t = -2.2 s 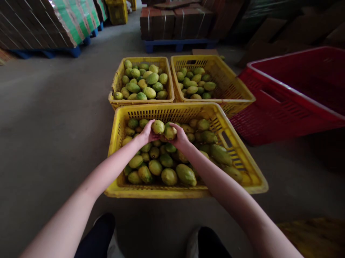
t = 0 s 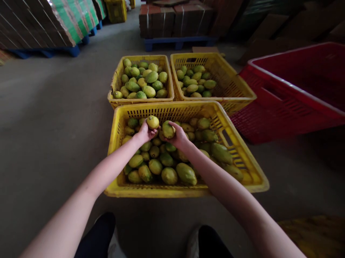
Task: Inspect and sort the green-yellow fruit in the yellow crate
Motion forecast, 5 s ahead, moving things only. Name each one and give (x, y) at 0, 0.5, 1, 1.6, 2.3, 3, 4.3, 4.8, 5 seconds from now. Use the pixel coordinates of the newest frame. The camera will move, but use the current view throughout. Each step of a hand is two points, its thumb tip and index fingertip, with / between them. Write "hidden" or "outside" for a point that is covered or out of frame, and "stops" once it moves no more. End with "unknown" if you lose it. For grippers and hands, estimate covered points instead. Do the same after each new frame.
round yellow lemon: (153, 123) (160, 122) (159, 121) (151, 122) (152, 122) (152, 123) (155, 121) (152, 119) (151, 120)
oblong green-yellow lemon: hidden (172, 123) (172, 124) (172, 126) (171, 125) (173, 127) (170, 126) (165, 123) (166, 122)
left hand: (148, 118)/(158, 121) (168, 127)/(159, 116) (157, 114)/(161, 115) (146, 111)/(152, 107) (145, 112)/(153, 110) (146, 113)/(153, 111) (150, 115)/(155, 112) (147, 111)/(152, 114) (145, 114)/(154, 118)

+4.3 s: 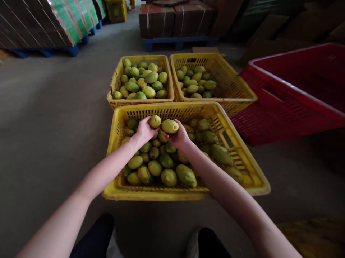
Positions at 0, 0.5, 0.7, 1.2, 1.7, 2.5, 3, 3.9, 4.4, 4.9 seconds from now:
round yellow lemon: (155, 122) (151, 120) (150, 121) (156, 121) (149, 122) (151, 121) (155, 129) (165, 94) (164, 98) (164, 98)
oblong green-yellow lemon: (170, 127) (165, 124) (166, 123) (170, 126) (172, 128) (174, 127) (175, 130) (174, 132) (188, 112) (204, 88)
left hand: (150, 116)/(154, 113) (146, 112)/(151, 114) (144, 115)/(153, 119) (152, 114)/(157, 118) (145, 116)/(153, 109) (147, 115)/(155, 110) (154, 120)/(160, 118) (163, 104)/(164, 99) (149, 133)/(150, 134) (147, 137)/(145, 137)
right hand: (173, 121)/(166, 121) (162, 122)/(159, 125) (162, 119)/(158, 127) (173, 117)/(167, 121) (181, 114)/(171, 116) (178, 119)/(174, 118) (178, 121)/(173, 122) (178, 125)/(174, 126) unknown

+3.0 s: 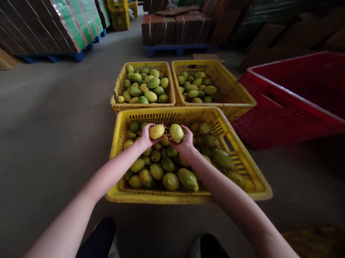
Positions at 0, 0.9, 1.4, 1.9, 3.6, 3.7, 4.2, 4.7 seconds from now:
round yellow lemon: (157, 132) (167, 98) (166, 102) stops
oblong green-yellow lemon: (176, 133) (176, 135) (189, 116) (205, 93) stops
smooth yellow lemon: hidden hidden hidden hidden (142, 147) (150, 142) (150, 130) (154, 135)
left hand: (156, 124)/(162, 121) (165, 108)/(166, 104) (151, 137)/(152, 137) (149, 140)/(147, 140) (153, 141)/(151, 142) (156, 135)/(155, 144) (149, 117)/(160, 125) (150, 123)/(159, 132)

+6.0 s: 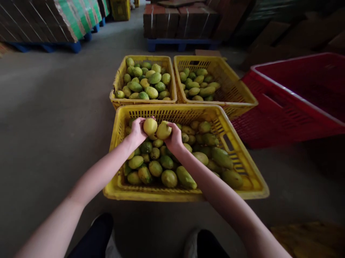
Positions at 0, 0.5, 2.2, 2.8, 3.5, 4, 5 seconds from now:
smooth yellow lemon: (150, 126) (148, 125) (152, 136) (151, 133) (150, 129) (150, 132) (150, 132)
yellow-green lemon with dark spot: (167, 133) (168, 133) (166, 139) (166, 135) (167, 134) (171, 138) (172, 140)
left hand: (145, 118)/(152, 115) (146, 118)/(153, 114) (151, 127)/(154, 126) unknown

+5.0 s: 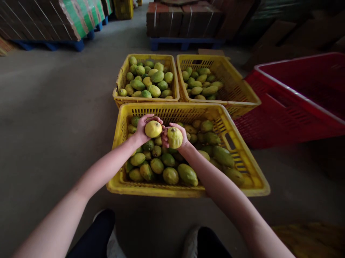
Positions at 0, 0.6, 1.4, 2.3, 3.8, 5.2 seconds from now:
yellow-green lemon with dark spot: (175, 138) (168, 133) (179, 142) (177, 140) (165, 132) (172, 128)
left hand: (153, 116)/(156, 117) (150, 114)/(153, 116) (147, 120)/(154, 117) (148, 117)/(156, 116) (148, 120)/(157, 118) (155, 118)/(163, 122)
right hand: (167, 122)/(166, 131) (170, 123)/(168, 126) (169, 120)/(170, 138) (168, 120)/(167, 133) (167, 124)/(164, 126) (175, 122)/(171, 125)

